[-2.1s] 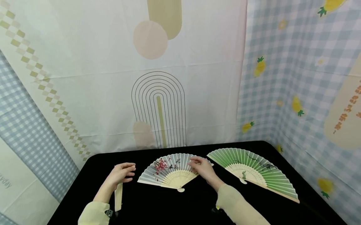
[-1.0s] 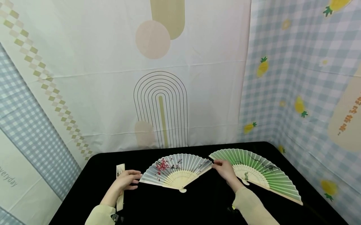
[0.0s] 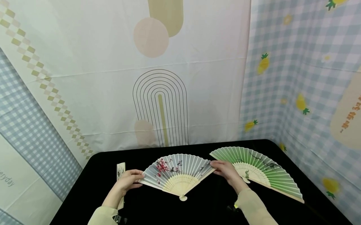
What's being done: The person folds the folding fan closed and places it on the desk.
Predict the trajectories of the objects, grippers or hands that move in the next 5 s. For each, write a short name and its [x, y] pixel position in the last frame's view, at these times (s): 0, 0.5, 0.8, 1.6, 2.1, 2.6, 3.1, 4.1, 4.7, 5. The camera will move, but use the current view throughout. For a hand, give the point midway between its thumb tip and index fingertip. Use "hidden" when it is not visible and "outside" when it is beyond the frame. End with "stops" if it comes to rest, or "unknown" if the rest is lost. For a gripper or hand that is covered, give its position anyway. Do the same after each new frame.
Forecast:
white folding fan with red blossoms: [179, 174] [179, 172] [179, 171] [180, 165] [180, 150] [180, 138] [178, 129] [180, 124] [179, 124] [178, 127]
left hand: [147, 175] [146, 171] [147, 169] [147, 164] [143, 154] [139, 145] [134, 142] [132, 138] [138, 140] [137, 138]
right hand: [213, 162] [211, 162] [209, 166] [207, 168] [212, 160] [214, 153] [214, 149] [216, 144] stops

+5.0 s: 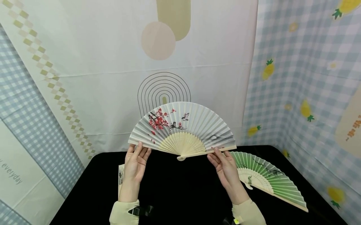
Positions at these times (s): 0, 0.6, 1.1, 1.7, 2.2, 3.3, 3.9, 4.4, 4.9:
white folding fan with red blossoms: [182, 129] [182, 133] [181, 137] [181, 138] [181, 141] [180, 144] [181, 149] [181, 150] [181, 153]
left hand: [142, 140] [143, 138] [144, 137] [143, 137] [145, 137] [151, 139] [152, 140] [155, 141] [158, 143]
right hand: [218, 148] [215, 149] [213, 151] [212, 151] [211, 152] [208, 154] [207, 155] stops

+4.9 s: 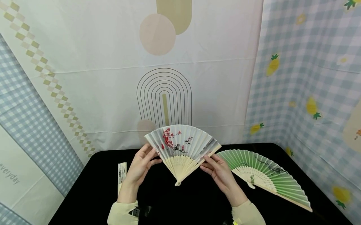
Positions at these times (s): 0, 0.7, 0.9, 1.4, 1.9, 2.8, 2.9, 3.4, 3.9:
white folding fan with red blossoms: [182, 153] [181, 157] [181, 158] [181, 162] [182, 164] [183, 171] [183, 172] [183, 175] [183, 175]
left hand: [158, 143] [161, 145] [162, 145] [165, 147] [168, 149] [175, 154] [175, 155] [177, 157] [178, 158]
right hand: [206, 155] [204, 157] [204, 157] [201, 159] [199, 159] [194, 162] [194, 162] [192, 165] [192, 165]

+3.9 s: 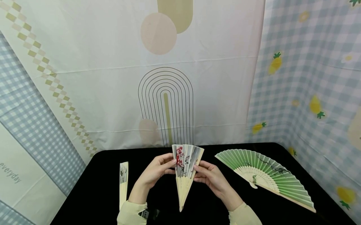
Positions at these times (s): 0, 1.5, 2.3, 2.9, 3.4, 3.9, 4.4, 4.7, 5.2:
right hand: [194, 165] [192, 167] [191, 167] [189, 168] [189, 167] [189, 167] [188, 167] [188, 167] [186, 170]

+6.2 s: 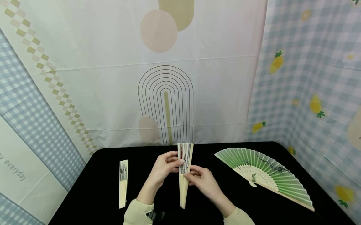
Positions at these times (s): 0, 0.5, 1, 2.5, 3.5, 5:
white folding fan with red blossoms: [184, 173] [183, 173] [183, 173] [176, 171] [166, 165] [163, 175]
left hand: [184, 157] [183, 157] [183, 157] [176, 153] [160, 139] [161, 157]
right hand: [185, 170] [185, 170] [184, 170] [176, 183] [171, 189] [167, 192]

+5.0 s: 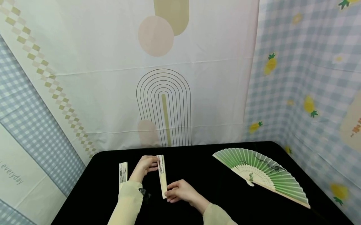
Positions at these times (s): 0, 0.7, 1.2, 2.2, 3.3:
left hand: [160, 158] [159, 158] [159, 152] [199, 145] [213, 150]
right hand: [166, 192] [167, 192] [174, 190] [240, 179] [307, 184]

